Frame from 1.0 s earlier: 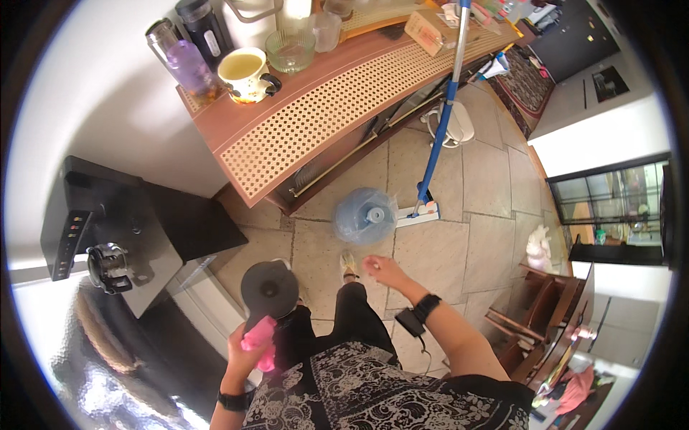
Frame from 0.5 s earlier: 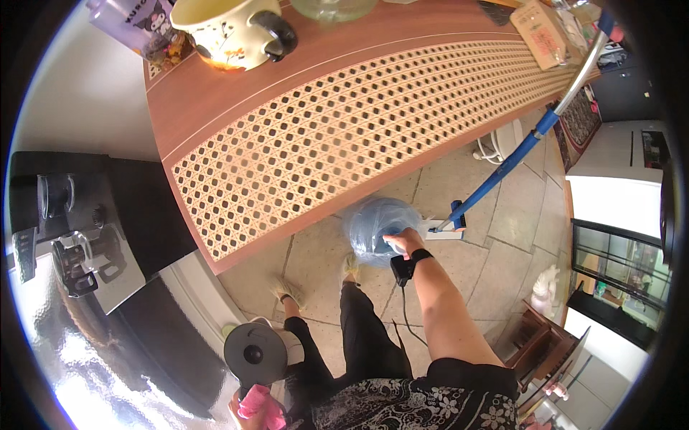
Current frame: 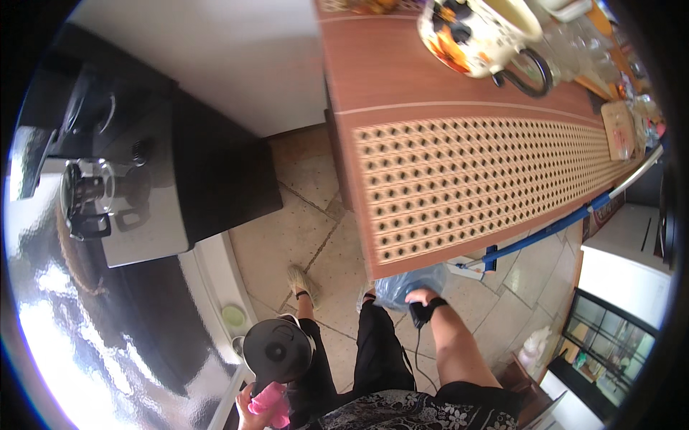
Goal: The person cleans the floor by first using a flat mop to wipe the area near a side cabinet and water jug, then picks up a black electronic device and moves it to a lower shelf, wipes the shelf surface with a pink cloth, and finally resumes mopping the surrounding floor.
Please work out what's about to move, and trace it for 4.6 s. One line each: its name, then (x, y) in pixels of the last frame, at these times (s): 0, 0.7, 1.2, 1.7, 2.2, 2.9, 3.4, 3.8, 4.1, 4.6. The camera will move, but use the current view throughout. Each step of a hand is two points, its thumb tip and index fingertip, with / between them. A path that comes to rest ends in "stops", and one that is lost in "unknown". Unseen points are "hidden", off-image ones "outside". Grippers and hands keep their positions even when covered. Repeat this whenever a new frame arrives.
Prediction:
black electric kettle: (278, 349) (235, 343) (225, 340) (231, 333) (251, 318) (397, 330) (519, 309) (531, 294) (552, 297) (569, 335)
pink cloth: (270, 404) (233, 392) (228, 374) (228, 366) (237, 356) (350, 367) (494, 342) (501, 318) (529, 323) (559, 356)
blue water jug: (407, 285) (306, 235) (284, 163) (281, 145) (280, 158) hidden hidden hidden hidden hidden
blue-handled flat mop: (576, 217) (576, 217) (576, 217) (576, 217) (576, 217) (592, 204) (581, 329) (546, 382) (535, 393) (557, 391)
left hand: (258, 396)/(272, 393) (230, 387)/(231, 379) (219, 374)/(219, 369) (222, 363)/(221, 358) (234, 366)/(230, 362) (366, 394)/(359, 401) (483, 370)/(478, 359) (504, 323)/(506, 309) (532, 324)/(535, 312) (564, 355)/(569, 334)
right hand: (404, 301)/(407, 302) (320, 249)/(325, 254) (289, 167)/(308, 163) (283, 178)/(305, 158) (420, 300)/(423, 296) (562, 201)/(563, 205) (565, 305)/(559, 310) (537, 356)/(535, 358) (529, 369)/(524, 368) (548, 368)/(545, 369)

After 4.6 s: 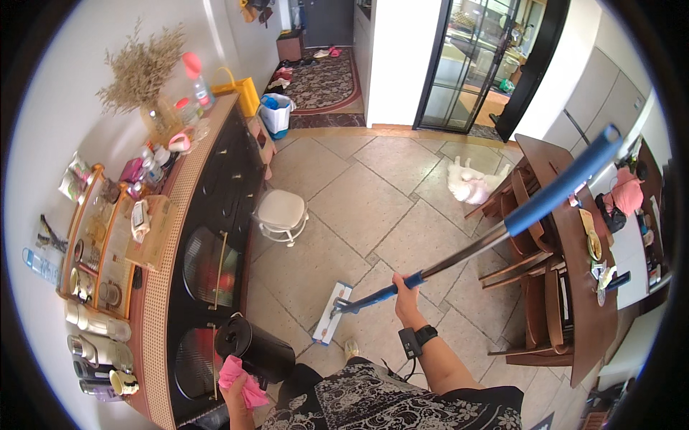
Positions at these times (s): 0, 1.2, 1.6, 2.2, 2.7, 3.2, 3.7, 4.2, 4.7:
black electric kettle: (255, 347) (314, 150) (335, 114) (341, 83) (344, 81) (372, 64) (415, 74) (468, 73) (503, 77)
pink cloth: (241, 382) (298, 162) (322, 121) (333, 87) (335, 82) (361, 61) (401, 71) (459, 70) (494, 77)
blue-handled flat mop: (415, 279) (474, 122) (452, 81) (409, 61) (392, 48) (389, 49) (389, 49) (389, 49) hidden
left hand: (243, 376)/(235, 363) (304, 159)/(303, 157) (325, 117)/(322, 117) (335, 85)/(334, 86) (339, 82)/(339, 84) (363, 63)/(362, 62) (406, 71)/(408, 74) (463, 69)/(464, 72) (498, 75)/(498, 79)
right hand: (397, 276)/(398, 279) (472, 136)/(477, 140) (449, 95)/(454, 99) (405, 75)/(409, 79) (389, 62)/(391, 65) (400, 94)/(399, 100) (449, 128)/(446, 132) (471, 76)/(468, 80) (494, 79)/(496, 80)

